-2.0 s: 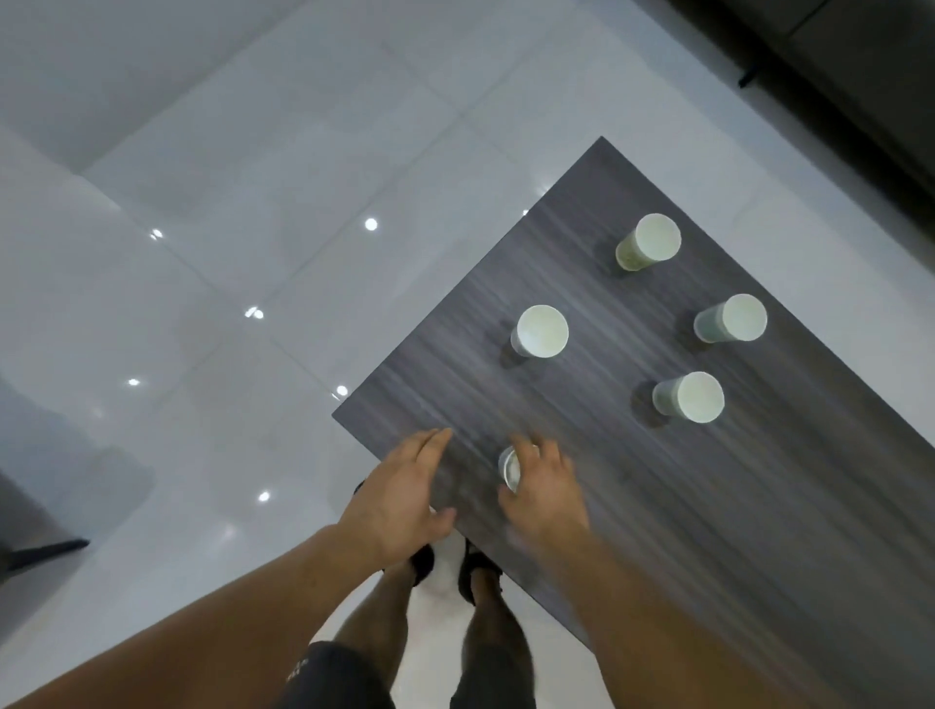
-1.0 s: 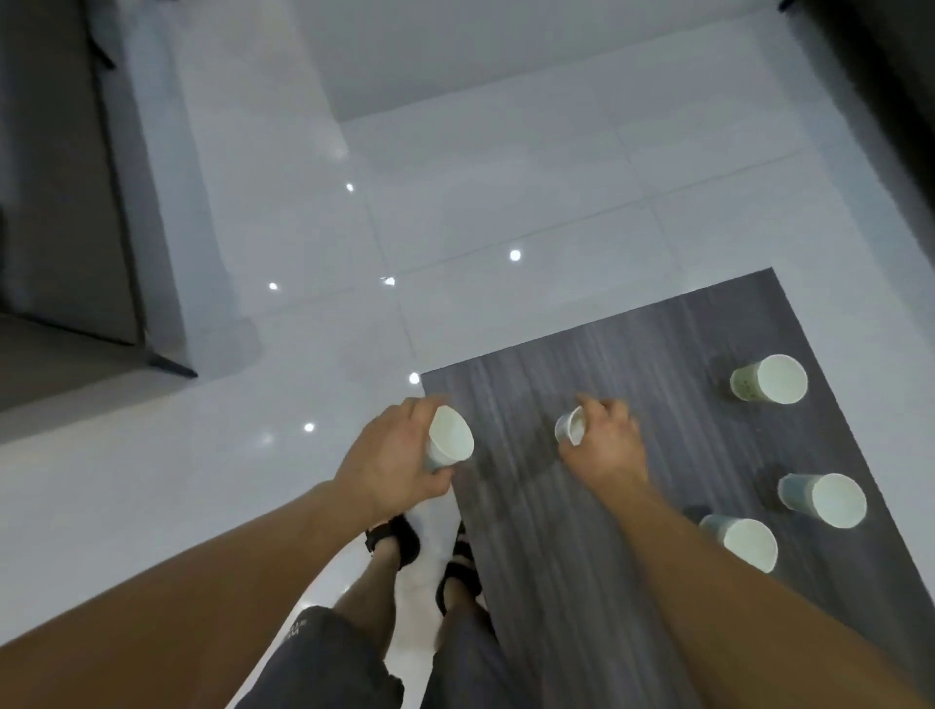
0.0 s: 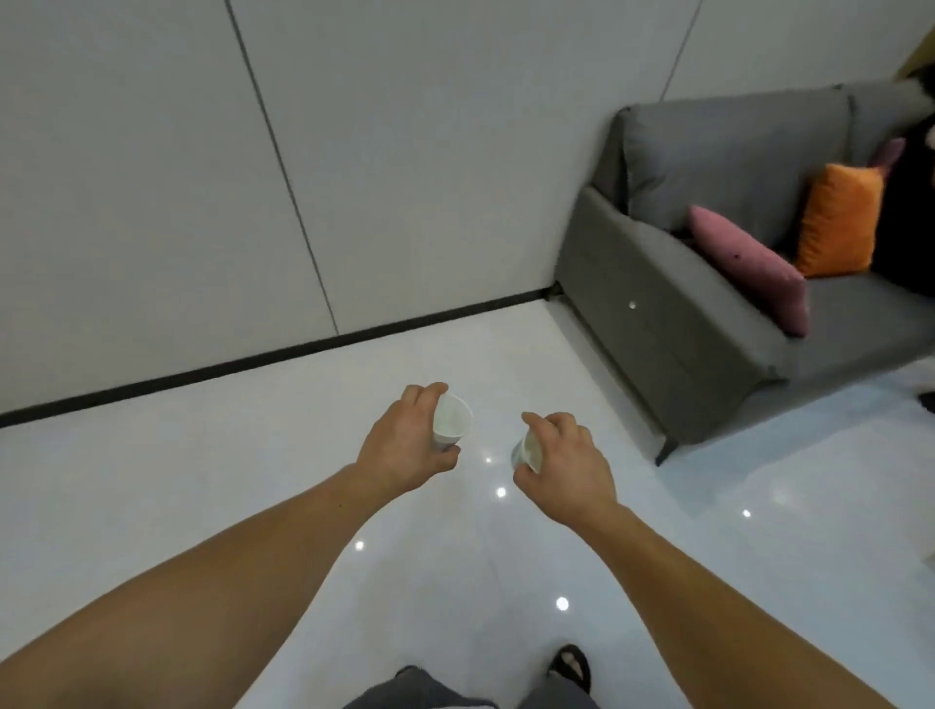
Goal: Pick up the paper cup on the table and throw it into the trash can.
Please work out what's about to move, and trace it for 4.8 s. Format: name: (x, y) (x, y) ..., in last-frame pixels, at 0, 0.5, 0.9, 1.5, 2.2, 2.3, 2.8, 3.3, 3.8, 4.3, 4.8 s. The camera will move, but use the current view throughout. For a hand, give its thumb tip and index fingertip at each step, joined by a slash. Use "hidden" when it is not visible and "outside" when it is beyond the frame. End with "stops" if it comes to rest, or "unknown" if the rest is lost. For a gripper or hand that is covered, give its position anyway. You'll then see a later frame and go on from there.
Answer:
white and blue paper cup: (450, 421) (161, 368) outside outside outside outside outside outside outside outside outside
white and blue paper cup: (527, 452) (267, 359) (59, 357) outside outside outside outside outside outside stops
left hand: (460, 447)/(442, 383) (190, 386)/(132, 339) outside outside outside outside outside outside outside outside outside
right hand: (517, 463)/(526, 410) (261, 373)/(247, 328) (54, 366)/(21, 330) outside outside outside outside outside outside outside outside

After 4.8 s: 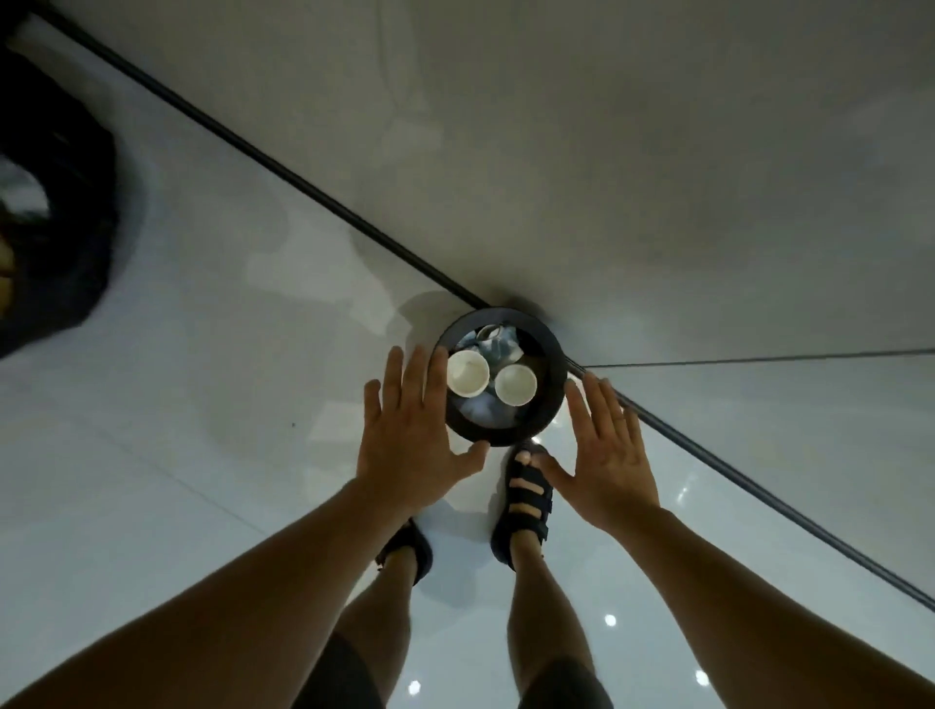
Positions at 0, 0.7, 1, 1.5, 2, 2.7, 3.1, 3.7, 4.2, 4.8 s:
left hand: (490, 438)/(437, 350) outside unknown
right hand: (535, 448)/(573, 378) outside unknown

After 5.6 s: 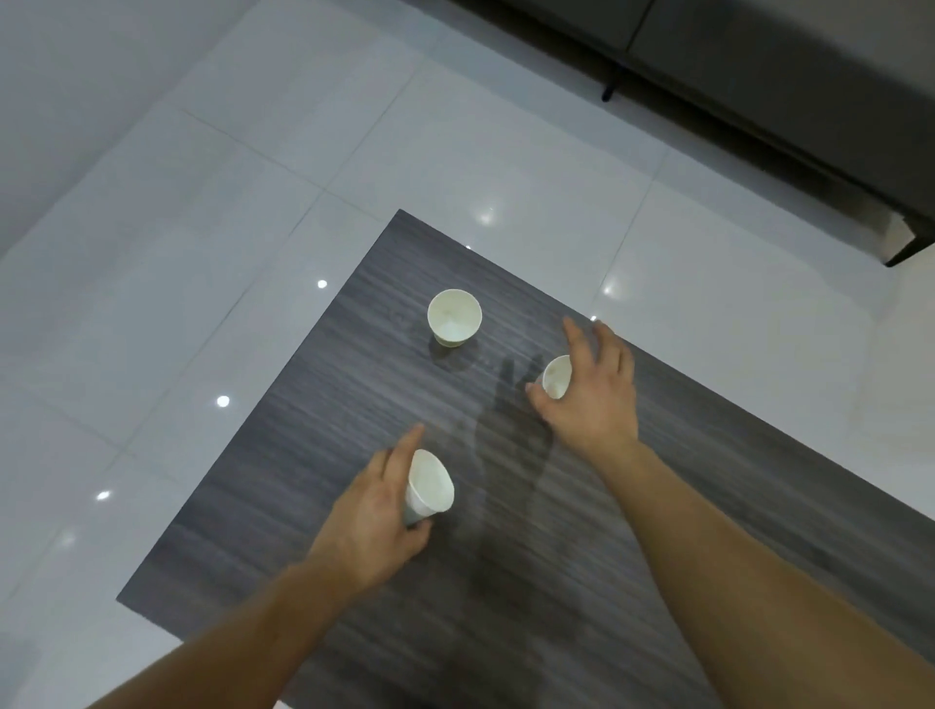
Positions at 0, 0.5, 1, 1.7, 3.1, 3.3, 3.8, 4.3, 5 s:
white and blue paper cup: (427, 487) (270, 592) outside hidden hidden hidden hidden hidden outside
white and blue paper cup: (557, 379) (430, 521) outside hidden hidden hidden hidden hidden outside
left hand: (432, 516)/(420, 425) (269, 664)/(218, 569) unknown
right hand: (531, 380)/(570, 318) (418, 554)/(428, 482) outside unknown

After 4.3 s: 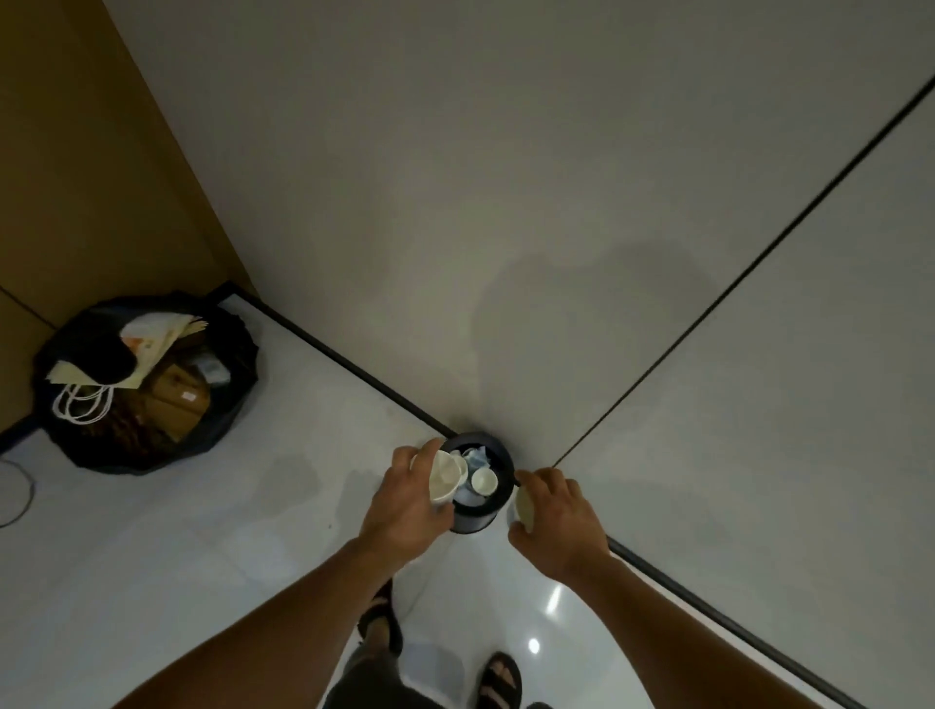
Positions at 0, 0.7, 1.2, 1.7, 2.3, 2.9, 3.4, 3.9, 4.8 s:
white and blue paper cup: (444, 477) (459, 448) (471, 471) (462, 471) stops
white and blue paper cup: (523, 506) (487, 466) (485, 479) stops
left hand: (454, 504)/(436, 438) (462, 466)/(458, 431) (477, 485)/(469, 449) (473, 481)/(460, 440) (541, 472)/(544, 404) outside unknown
right hand: (509, 523)/(517, 470) (476, 469)/(491, 447) (476, 486)/(484, 461) (482, 493)/(492, 458) (552, 510)/(601, 479) outside unknown

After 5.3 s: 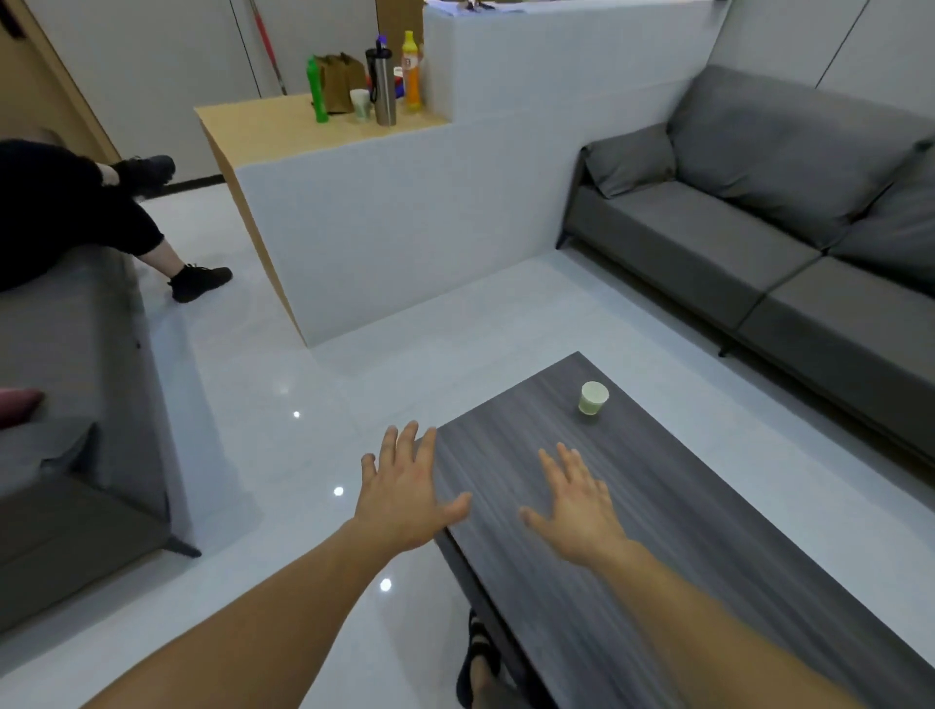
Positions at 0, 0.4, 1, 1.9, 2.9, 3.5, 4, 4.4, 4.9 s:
white and green paper cup: (593, 398) (593, 398) (585, 401) (367, 421) hidden hidden hidden hidden hidden
left hand: (469, 490)/(429, 422) (513, 390)/(487, 356) (517, 413)/(500, 384) (384, 443)/(345, 386) unknown
right hand: (521, 503)/(546, 444) (543, 409)/(563, 380) (577, 404)/(583, 387) (401, 394)/(404, 394) unknown

